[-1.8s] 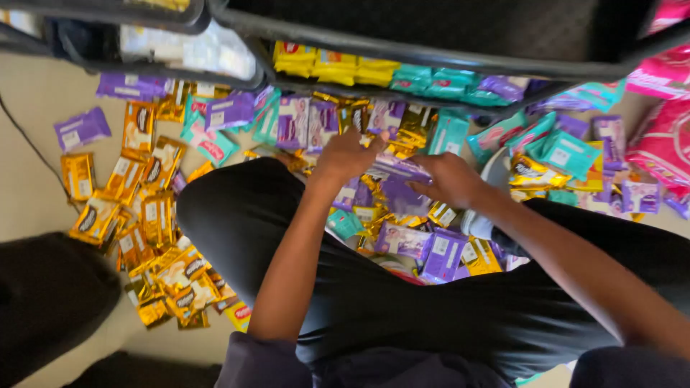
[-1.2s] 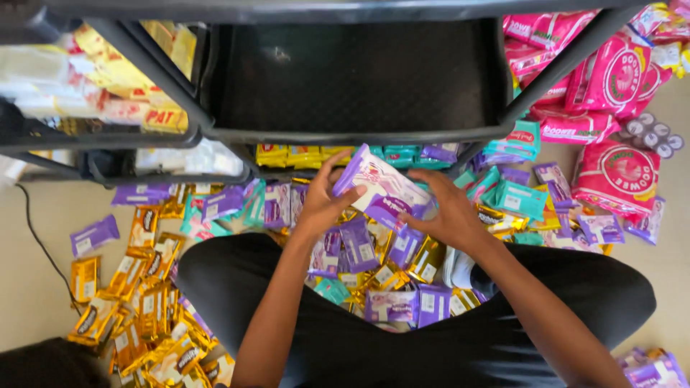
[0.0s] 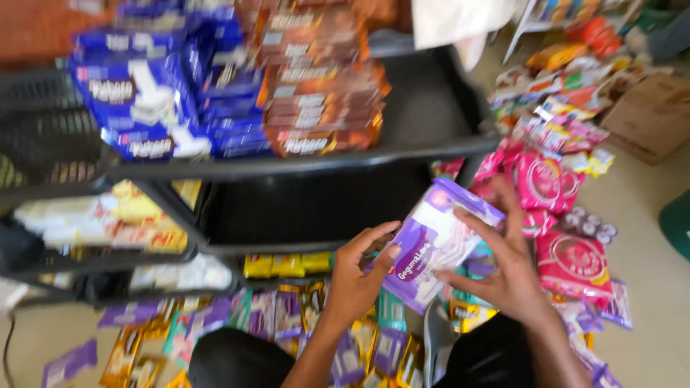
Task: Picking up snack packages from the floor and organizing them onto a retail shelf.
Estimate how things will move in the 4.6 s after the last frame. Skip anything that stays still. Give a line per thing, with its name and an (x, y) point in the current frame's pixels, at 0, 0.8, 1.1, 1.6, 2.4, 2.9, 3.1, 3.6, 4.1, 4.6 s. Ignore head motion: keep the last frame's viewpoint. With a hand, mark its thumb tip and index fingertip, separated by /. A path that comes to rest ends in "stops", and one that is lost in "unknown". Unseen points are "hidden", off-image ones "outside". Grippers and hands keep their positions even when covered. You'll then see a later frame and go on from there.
purple wafer pack: (440, 244) (393, 79) (367, 80) (377, 75) (366, 91) (364, 78) (363, 79) (369, 81) (382, 73) (394, 58)
left hand: (398, 249)/(396, 225) (444, 129)/(423, 125) (449, 137)/(428, 137) (447, 134)/(429, 135) (440, 132)/(425, 132) (444, 132)/(429, 132) (445, 131)/(430, 133) (451, 128)/(439, 136) (452, 133)/(440, 140) (442, 208)/(440, 209)
right hand: (444, 264)/(464, 204) (414, 99)/(407, 67) (391, 87)/(380, 78) (399, 59)/(404, 33) (371, 122)/(369, 81) (365, 106)/(361, 82) (367, 103)/(373, 84) (367, 102)/(373, 82) (388, 70)/(383, 55) (453, 202)/(448, 201)

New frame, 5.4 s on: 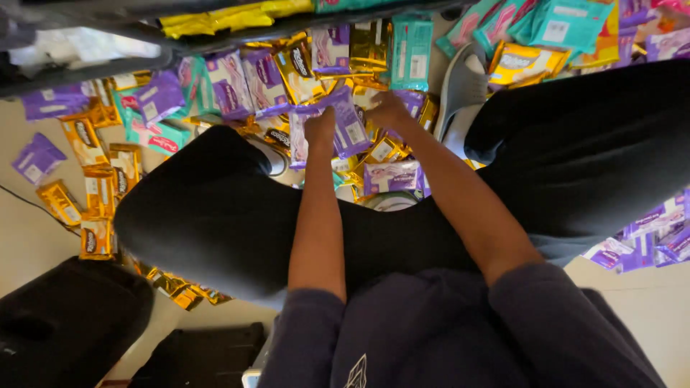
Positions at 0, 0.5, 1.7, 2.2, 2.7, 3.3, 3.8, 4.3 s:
purple wafer pack: (343, 121) (342, 134) (381, 66) outside hidden hidden hidden hidden
left hand: (331, 108)/(327, 120) (347, 135)/(339, 129) (364, 88)/(367, 75) (600, 188)/outside unknown
right hand: (366, 116)/(374, 102) (351, 128)/(356, 126) (434, 105)/(416, 29) outside unknown

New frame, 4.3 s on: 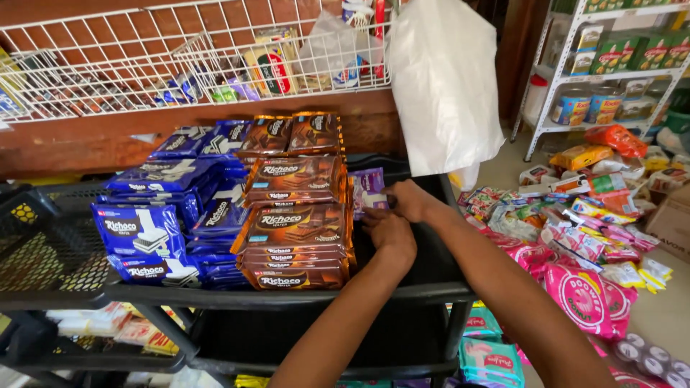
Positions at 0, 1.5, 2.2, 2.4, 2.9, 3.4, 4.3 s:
purple wafer pack: (368, 192) hidden hidden hidden hidden hidden (355, 204)
purple wafer pack: outside outside outside outside outside outside (370, 380)
left hand: (393, 227)/(379, 211) outside/(325, 383) outside outside outside outside outside/(332, 363)
right hand: (392, 211)/(380, 195) (356, 352)/(348, 352) outside outside outside outside outside/(419, 376)

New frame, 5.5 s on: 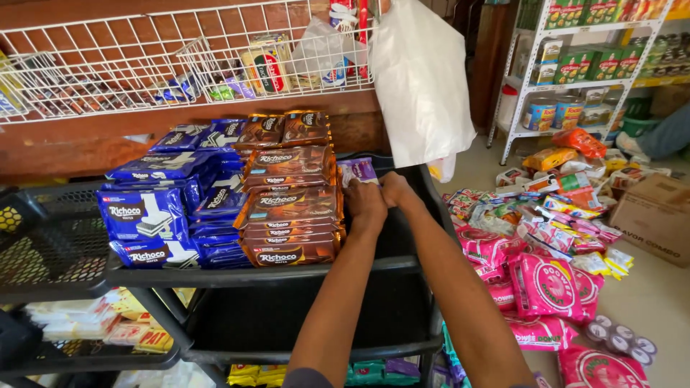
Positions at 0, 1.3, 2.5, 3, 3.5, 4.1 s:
purple wafer pack: hidden hidden outside outside (314, 374) (433, 196)
left hand: (375, 196)/(367, 192) (403, 283)/(398, 260) outside outside outside/(281, 371) (414, 245)/(409, 215)
right hand: (378, 193)/(378, 187) (410, 255)/(406, 246) outside outside (326, 374)/(341, 340) (449, 197)/(468, 161)

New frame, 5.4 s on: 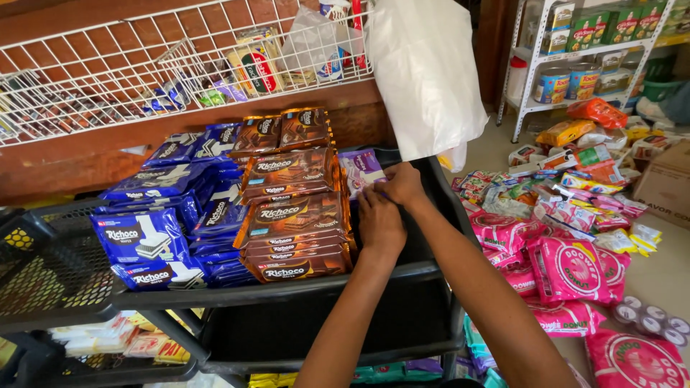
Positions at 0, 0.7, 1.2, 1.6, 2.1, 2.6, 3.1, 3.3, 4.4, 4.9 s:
purple wafer pack: (361, 171) (363, 170) (362, 175) (360, 179) (357, 188) (342, 192) (322, 189) (320, 190) (315, 196) hidden
left hand: (393, 221)/(375, 188) (397, 214)/(367, 189) (389, 209)/(376, 205) (395, 209)/(383, 197) (436, 289)/(427, 293) outside outside outside outside (243, 385)/(249, 379)
right hand: (375, 185)/(382, 177) (374, 190)/(388, 178) (375, 191)/(390, 181) (377, 191)/(392, 179) (380, 189)/(383, 169) (376, 212)/(364, 176) (373, 198)/(354, 188) (367, 199)/(353, 187) (349, 202)/(342, 174) (314, 375)/(309, 375)

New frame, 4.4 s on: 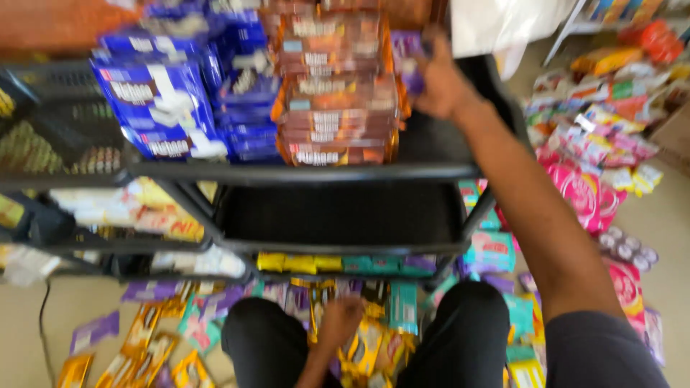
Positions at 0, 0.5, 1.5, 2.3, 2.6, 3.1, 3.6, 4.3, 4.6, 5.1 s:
purple wafer pack: (408, 59) hidden hidden hidden hidden hidden (456, 42) stops
purple wafer pack: hidden (292, 352) (325, 371) (309, 330) (312, 290) (389, 276) (453, 211) (534, 116) (543, 21) (424, 29)
left hand: (361, 305)/(360, 306) (264, 268)/(268, 263) (317, 373)/(312, 382) (303, 326)/(309, 326) (310, 298)/(308, 269) (362, 279)/(352, 253) (432, 252)/(419, 215) (459, 114)/(460, 85) (485, 80)/(470, 32) (435, 110)/(404, 76)
right hand: (409, 89)/(408, 51) (340, 264)/(336, 264) (322, 375)/(323, 359) (325, 334)/(323, 323) (320, 312)/(313, 282) (421, 295)/(419, 261) (463, 263)/(481, 207) (515, 118)/(523, 65) (515, 61)/(517, 35) (417, 44)/(416, 42)

